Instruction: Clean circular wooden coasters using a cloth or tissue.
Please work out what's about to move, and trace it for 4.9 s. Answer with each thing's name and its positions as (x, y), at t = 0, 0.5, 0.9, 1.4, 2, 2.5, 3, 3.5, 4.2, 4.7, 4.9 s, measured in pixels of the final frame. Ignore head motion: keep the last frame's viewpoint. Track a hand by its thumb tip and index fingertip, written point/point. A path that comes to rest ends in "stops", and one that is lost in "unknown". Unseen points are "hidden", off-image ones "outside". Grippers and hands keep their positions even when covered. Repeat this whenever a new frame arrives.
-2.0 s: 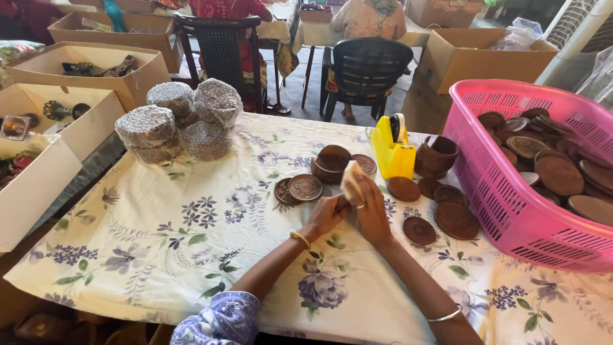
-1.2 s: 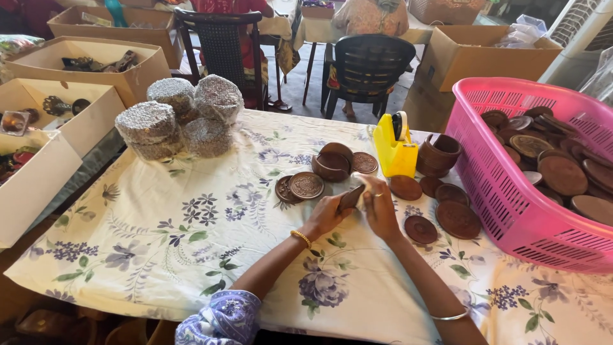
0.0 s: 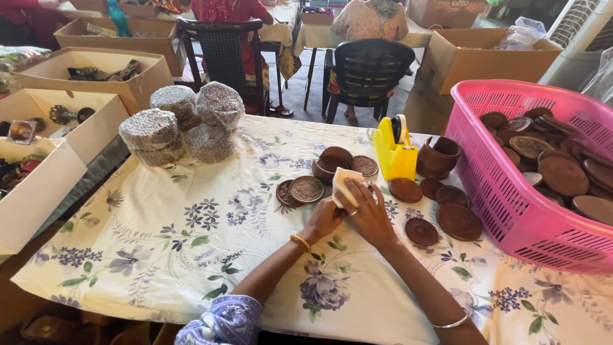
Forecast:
round dark wooden coaster: (343, 208) (355, 196) (348, 201) (350, 200) (352, 199) (351, 202) (344, 209) (349, 200) (348, 197) (342, 207) (351, 198)
small beige cleaning cloth: (346, 185) (373, 199) (360, 180) (344, 184) (366, 179) (359, 181) (348, 193) (362, 183) (368, 199) (346, 186) (362, 207)
left hand: (343, 213)/(343, 210) (354, 204)/(348, 190) (353, 206)/(352, 200) (343, 212)/(345, 214) (352, 212)/(350, 199) (353, 212)/(351, 199) (354, 216)/(353, 209) (352, 216)/(348, 210) (354, 215)/(348, 209) (350, 211)/(347, 211) (353, 210)/(348, 200)
right hand: (348, 208)/(337, 189) (370, 194)/(372, 183) (361, 199)/(360, 181) (345, 212)/(337, 192) (365, 198)/(371, 174) (363, 197)/(359, 180) (356, 209)/(350, 199) (365, 199)/(366, 178) (367, 194)/(368, 183) (353, 205)/(342, 187) (365, 199)/(371, 184)

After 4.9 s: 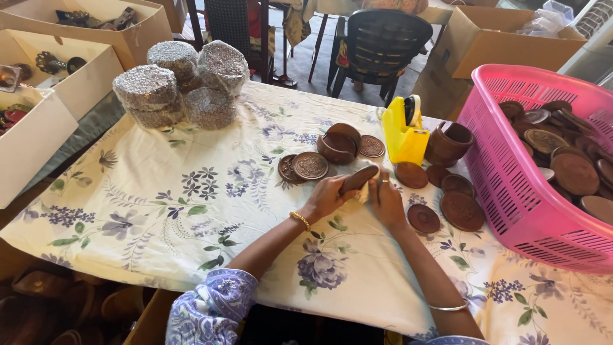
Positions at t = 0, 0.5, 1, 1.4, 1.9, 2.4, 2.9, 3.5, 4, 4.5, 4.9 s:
round dark wooden coaster: (358, 179) (346, 188) (351, 186) (350, 187) (346, 192) (358, 181) (356, 183) (351, 185) (344, 194) (356, 183) (352, 188)
small beige cleaning cloth: (368, 190) (350, 164) (363, 161) (358, 163) (352, 170) (372, 187) (366, 189) (361, 163) (344, 175) (373, 165) (358, 165)
left hand: (359, 192)/(355, 182) (354, 192)/(348, 191) (354, 197)/(352, 188) (354, 195)/(350, 193) (350, 195)/(349, 198) (357, 191)/(353, 178) (356, 195)/(353, 190) (353, 196)/(350, 191) (347, 200)/(344, 202) (357, 201)/(347, 199) (353, 200)/(349, 196)
right hand: (372, 182)/(379, 166) (357, 188)/(346, 168) (365, 182)/(365, 163) (362, 182)/(358, 166) (357, 191)/(343, 176) (375, 177)/(375, 169) (372, 186)/(378, 169) (367, 179)/(363, 163) (351, 196)/(340, 181) (369, 185)/(377, 160) (365, 184)/(355, 164)

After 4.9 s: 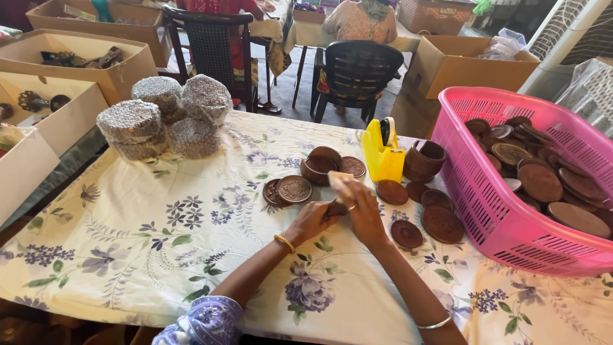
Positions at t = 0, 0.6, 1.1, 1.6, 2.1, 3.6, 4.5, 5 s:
round dark wooden coaster: (337, 207) (336, 206) (335, 205) (340, 201) (333, 205) (327, 200) (324, 197) (340, 202)
small beige cleaning cloth: (340, 184) (326, 196) (352, 182) (352, 209) (340, 188) (334, 194) (334, 193) (361, 195)
left hand: (339, 218)/(335, 215) (335, 217)/(336, 222) (339, 220)/(335, 216) (341, 217)/(336, 203) (337, 211)/(337, 211) (312, 187)/(335, 186) (305, 184)/(333, 184) (348, 219)/(344, 191)
right hand: (349, 203)/(338, 184) (333, 218)/(321, 206) (351, 204)/(353, 183) (355, 202)/(356, 188) (343, 205)/(339, 185) (323, 225)/(329, 192) (321, 222)/(326, 190) (355, 195)/(358, 184)

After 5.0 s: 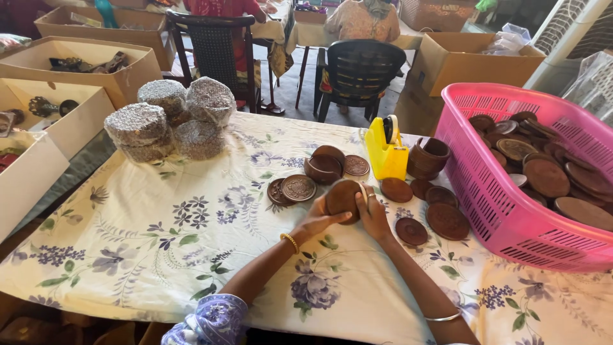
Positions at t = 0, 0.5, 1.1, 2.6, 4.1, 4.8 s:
round dark wooden coaster: (344, 201) (327, 199) (338, 202) (335, 200) (344, 203) (345, 206)
small beige cleaning cloth: (365, 195) (335, 192) (346, 188) (344, 204) (357, 204) (355, 213)
left hand: (352, 219)/(348, 191) (311, 186)/(343, 187) (318, 187)/(350, 191) (342, 222)/(340, 206) (342, 223)/(336, 222) (341, 228)/(333, 222)
right hand: (358, 194)/(361, 183) (327, 217)/(331, 190) (349, 204)/(348, 185) (345, 209)/(349, 201) (356, 205)/(364, 195) (354, 212)/(361, 200)

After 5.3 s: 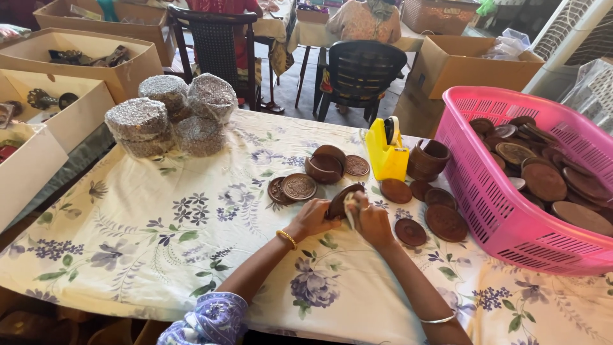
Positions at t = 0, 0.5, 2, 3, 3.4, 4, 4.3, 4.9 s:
round dark wooden coaster: (344, 201) (343, 201) (321, 237) (361, 215) (340, 197) (343, 176) (349, 173) (351, 172)
small beige cleaning cloth: (351, 209) (347, 210) (330, 248) (365, 224) (341, 198) (357, 154) (323, 172) (367, 162)
left hand: (338, 222)/(330, 216) (337, 223)/(330, 217) (315, 259)/(313, 251) (361, 238)/(353, 235) (335, 218)/(331, 214) (340, 193)/(336, 186) (343, 197)/(341, 188) (347, 185)/(343, 184)
right hand: (350, 205)/(356, 195) (345, 208)/(350, 199) (326, 245)/(333, 236) (366, 232)/(369, 221) (341, 209)/(341, 197) (353, 173)/(362, 144) (324, 188)/(321, 162) (368, 168)/(370, 156)

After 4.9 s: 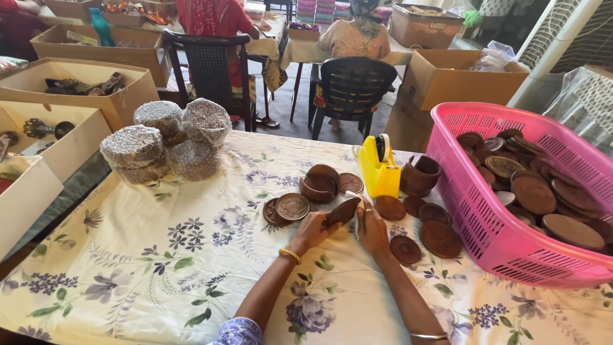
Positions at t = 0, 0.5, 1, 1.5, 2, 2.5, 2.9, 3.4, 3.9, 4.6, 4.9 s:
round dark wooden coaster: (343, 212) (334, 218) (334, 216) (335, 214) (333, 215) (341, 206) (335, 217) (332, 218) (337, 213) (339, 211) (335, 216)
small beige cleaning cloth: (358, 201) (338, 200) (323, 211) (350, 220) (341, 199) (323, 205) (343, 201) (339, 202) (350, 205) (357, 205) (343, 207)
right hand: (360, 208)/(361, 194) (327, 229)/(333, 198) (331, 222)/(320, 204) (349, 208)/(347, 203) (338, 215)/(333, 197) (325, 224)/(320, 203) (342, 213)/(335, 198) (352, 216)/(342, 196) (351, 208)/(347, 200) (353, 203)/(350, 197) (356, 210)/(347, 197)

